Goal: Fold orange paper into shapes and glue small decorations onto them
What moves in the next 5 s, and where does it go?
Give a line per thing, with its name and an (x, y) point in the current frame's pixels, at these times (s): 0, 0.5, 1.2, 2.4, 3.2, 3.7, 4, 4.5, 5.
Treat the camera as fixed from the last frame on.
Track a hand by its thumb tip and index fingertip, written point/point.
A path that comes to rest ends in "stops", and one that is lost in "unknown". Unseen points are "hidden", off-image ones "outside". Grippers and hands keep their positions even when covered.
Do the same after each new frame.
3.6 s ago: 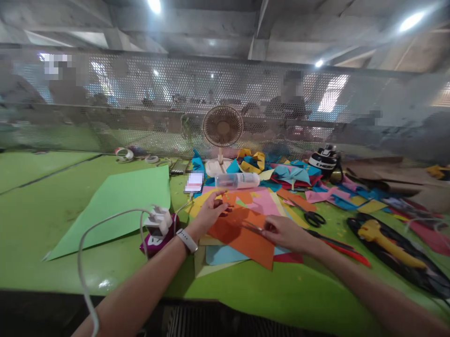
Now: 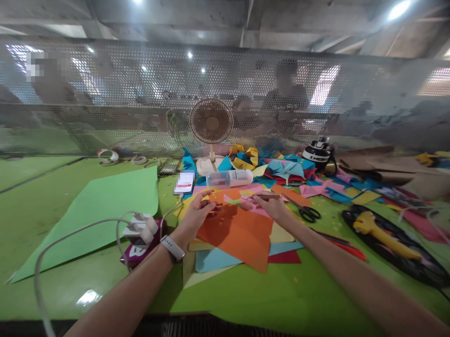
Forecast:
small folded orange paper: (217, 198) (216, 199) (216, 198) (223, 204) (228, 207) stops
metal tweezers: (266, 197) (265, 197) (265, 198) (267, 206) stops
left hand: (217, 202)/(214, 193) (218, 203)/(214, 193) (218, 203)/(214, 193) (226, 209)/(223, 196) (232, 211)/(223, 201) stops
right hand: (254, 197)/(252, 199) (253, 198)/(251, 200) (255, 197)/(252, 201) (248, 205)/(245, 204) stops

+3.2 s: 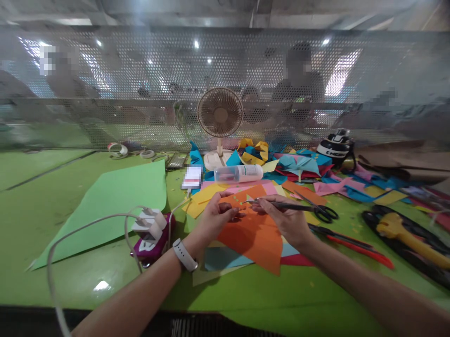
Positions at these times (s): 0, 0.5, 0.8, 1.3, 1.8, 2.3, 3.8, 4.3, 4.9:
right hand: (261, 202)/(257, 201) (261, 202)/(257, 201) (261, 201)/(257, 201) (260, 203)/(256, 202) (260, 203)/(256, 202) (260, 204)/(256, 202) (263, 200)/(262, 193) stops

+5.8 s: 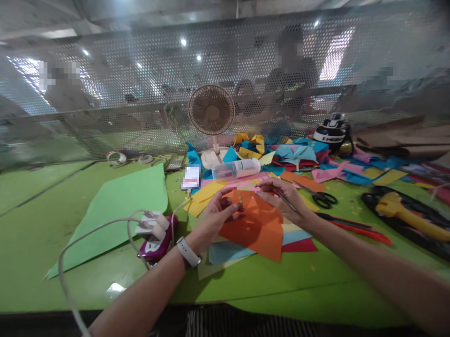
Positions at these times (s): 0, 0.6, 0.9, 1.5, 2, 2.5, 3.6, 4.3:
metal tweezers: (281, 196) (279, 198) (280, 198) (280, 199) (280, 199) (280, 201) (279, 206) (274, 200)
left hand: (240, 205)/(235, 190) (243, 206)/(235, 190) (243, 206)/(236, 191) (242, 204)/(236, 190) (244, 207)/(237, 189) (242, 206)/(236, 192) (246, 214)/(244, 215) (237, 201)/(236, 208)
right hand: (259, 194)/(258, 188) (258, 196)/(256, 189) (258, 195)/(257, 190) (258, 196)/(256, 190) (257, 196)/(255, 190) (256, 198)/(253, 190) (252, 210)/(247, 201) (269, 199)/(268, 202)

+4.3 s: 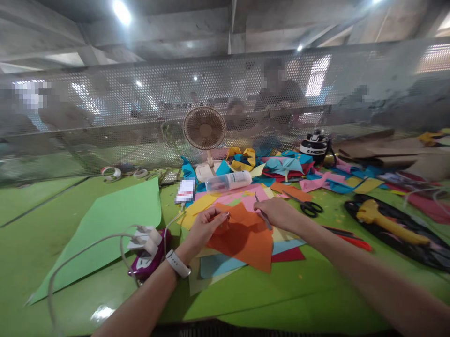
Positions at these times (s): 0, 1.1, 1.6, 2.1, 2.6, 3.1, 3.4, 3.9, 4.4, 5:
small folded orange paper: (226, 213) (226, 206) (226, 207) (221, 213) (224, 215) (227, 208) (225, 212) (224, 215) (218, 212) (217, 211)
metal tweezers: (262, 212) (259, 223) stops
yellow hot glue gun: (381, 219) hidden (372, 212) (333, 204) (277, 193) (262, 194) (262, 195) (266, 196) (254, 214) (255, 214)
left hand: (229, 214)/(228, 220) (224, 208)/(226, 213) (225, 209)/(228, 214) (228, 212)/(229, 220) (231, 219)/(232, 228) (230, 216)/(232, 222) (240, 224)/(240, 219) (236, 219)/(237, 219) (232, 216)/(234, 215) (232, 216)/(233, 213)
right hand: (260, 211)/(259, 213) (329, 205)/(326, 205) (381, 220)/(382, 218) unknown

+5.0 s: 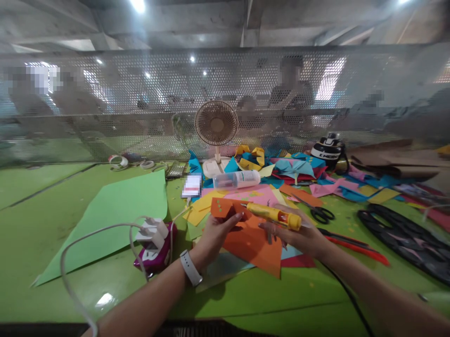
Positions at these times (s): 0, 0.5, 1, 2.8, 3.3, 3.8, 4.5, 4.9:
small folded orange paper: (227, 208) (228, 208) (229, 208) (221, 198) (222, 198) (221, 201) (225, 201) (225, 202)
metal tweezers: (271, 224) (271, 224) (271, 224) (271, 224) (271, 224) (280, 196) (284, 194) (284, 197)
yellow hot glue gun: (273, 214) (273, 215) (273, 215) hidden (401, 232) stops
left hand: (243, 214)/(243, 211) (244, 215)/(244, 212) (246, 215)/(245, 212) (234, 204)/(233, 202) (233, 203)/(231, 203) (231, 205)/(228, 206) (233, 206)/(231, 208) (235, 207)/(231, 208)

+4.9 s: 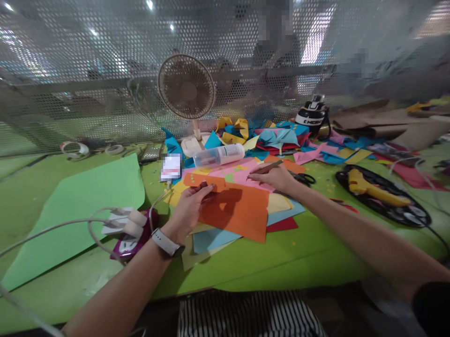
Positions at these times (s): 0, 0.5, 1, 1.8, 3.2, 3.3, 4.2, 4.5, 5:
small folded orange paper: (204, 182) (205, 182) (205, 183) (207, 184) (215, 188) (215, 189) (215, 188) (215, 190) (219, 192)
metal tweezers: (266, 168) (263, 171) (264, 171) (266, 169) (261, 177) stops
left hand: (215, 186)/(211, 188) (215, 187)/(212, 188) (217, 187)/(213, 188) (218, 187)/(215, 190) (229, 193)/(227, 193) (229, 193)/(228, 192) (230, 194)/(229, 193) (230, 196)/(230, 193) (234, 203)/(232, 204)
right hand: (249, 177)/(250, 177) (246, 177)/(246, 178) (246, 177)/(246, 177) (247, 173)/(246, 174) (241, 181)/(242, 181) (241, 180)/(242, 181) (241, 183)/(241, 183) (241, 182)/(241, 184) (243, 186)/(244, 187)

